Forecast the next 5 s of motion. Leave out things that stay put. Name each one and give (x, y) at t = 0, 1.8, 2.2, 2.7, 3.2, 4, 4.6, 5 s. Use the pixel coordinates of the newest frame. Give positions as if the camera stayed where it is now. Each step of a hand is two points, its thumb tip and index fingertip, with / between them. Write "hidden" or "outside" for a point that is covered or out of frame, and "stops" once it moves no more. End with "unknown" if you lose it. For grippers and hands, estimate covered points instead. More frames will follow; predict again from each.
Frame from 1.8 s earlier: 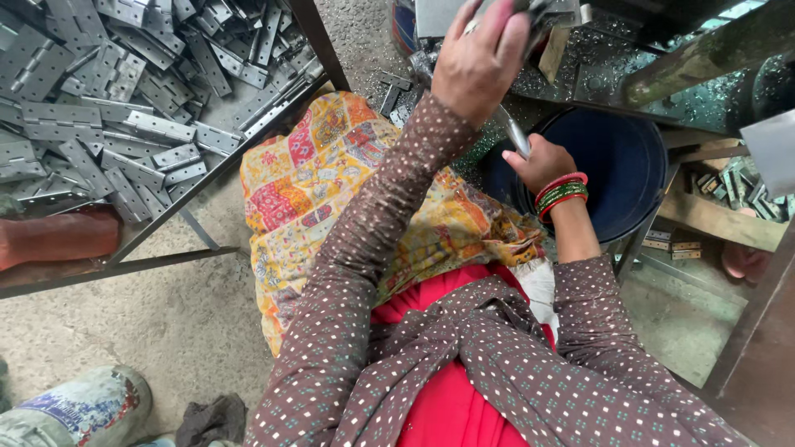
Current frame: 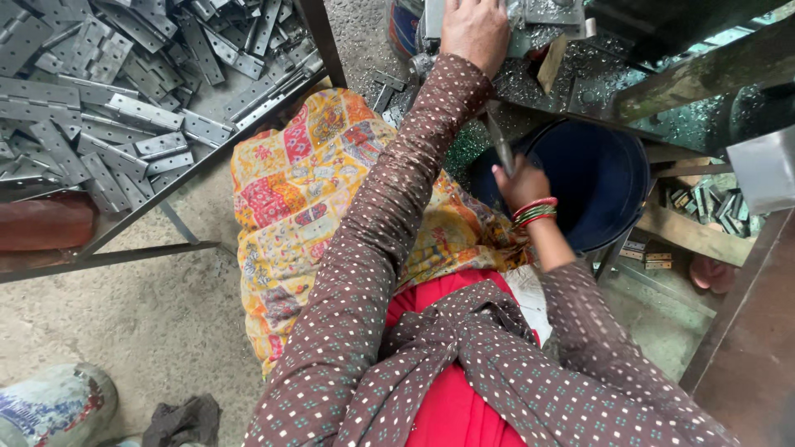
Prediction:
bent metal lever handle: (494, 129) (505, 115) (511, 115) (518, 114) (510, 108) (502, 111) (502, 118) (495, 122)
steel butt hinge: hidden hidden hidden hidden hidden (459, 9) (503, 16) (503, 8)
right hand: (497, 165)/(516, 165) (509, 160)/(531, 162) (513, 157)/(533, 164) (519, 158)/(537, 165) (514, 153)/(535, 154) (506, 151)/(529, 153) (506, 154)/(530, 156) (494, 159)/(508, 159)

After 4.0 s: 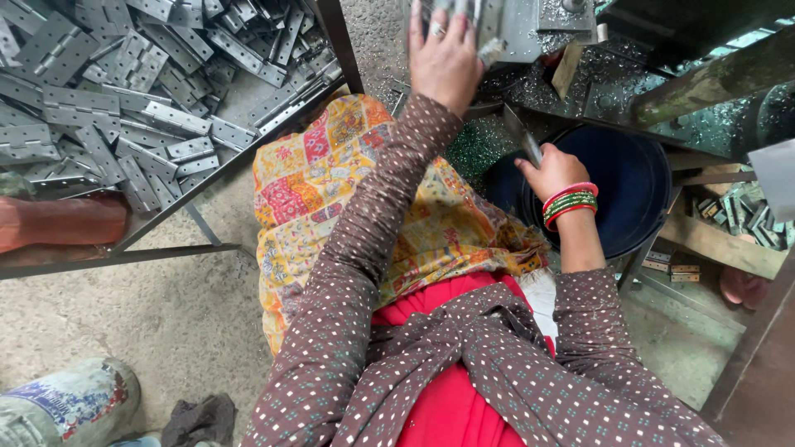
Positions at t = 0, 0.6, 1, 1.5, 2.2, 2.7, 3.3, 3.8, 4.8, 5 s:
bent metal lever handle: (514, 123) (514, 130) (507, 133) (500, 140) (504, 136) (506, 136) (517, 127) (511, 122) (506, 134) (505, 139)
steel butt hinge: (470, 25) (514, 30) (514, 23) (506, 21) hidden hidden (513, 53) (480, 15) (513, 27) (508, 32)
left hand: (476, 48)/(467, 16) (510, 36)/(506, 12) (508, 35)/(504, 13) (506, 25)/(502, 16) (503, 25)/(500, 20) (509, 6)/(506, 11) (506, 87)/(507, 63) (506, 15)/outside (513, 33)/(507, 12) (507, 37)/(503, 16)
right hand: (518, 162)/(542, 165) (518, 165)/(543, 167) (507, 170)/(521, 170) (501, 175)/(518, 179) (503, 177)/(518, 179) (505, 170)/(521, 171) (514, 164)/(538, 164) (515, 162)/(537, 166) (503, 173)/(519, 175) (505, 174)/(522, 174)

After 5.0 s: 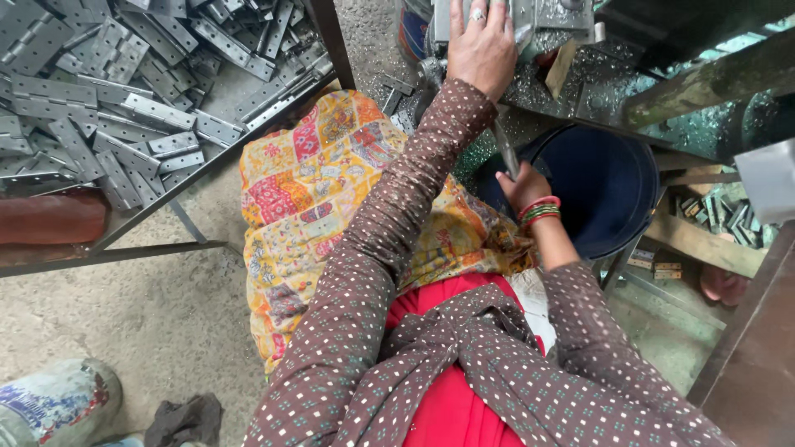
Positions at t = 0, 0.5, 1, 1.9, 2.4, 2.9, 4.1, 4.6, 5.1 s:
bent metal lever handle: (501, 134) (502, 127) (504, 130) (505, 127) (497, 101) (507, 105) (493, 108) (488, 120) (490, 120)
right hand: (501, 170)/(518, 170) (502, 165)/(519, 167) (505, 162)/(525, 165) (500, 167)/(518, 166) (500, 151)/(519, 159) (506, 150)/(525, 160) (497, 147)/(520, 149) (487, 154)/(503, 156) (490, 155)/(508, 157)

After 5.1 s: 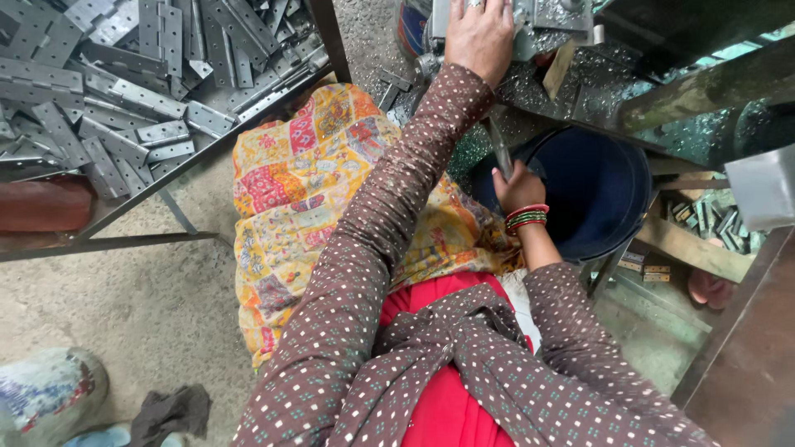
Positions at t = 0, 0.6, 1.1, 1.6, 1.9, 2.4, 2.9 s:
bent metal lever handle: (494, 134) (493, 136) (498, 126) (502, 122) (505, 124) (508, 127) (505, 118)
steel butt hinge: (502, 15) hidden hidden hidden (489, 36) (505, 33) (501, 29)
right hand: (494, 169)/(511, 171) (493, 168)/(511, 171) (500, 167)/(521, 169) (505, 166)/(526, 170) (505, 161)/(528, 163) stops

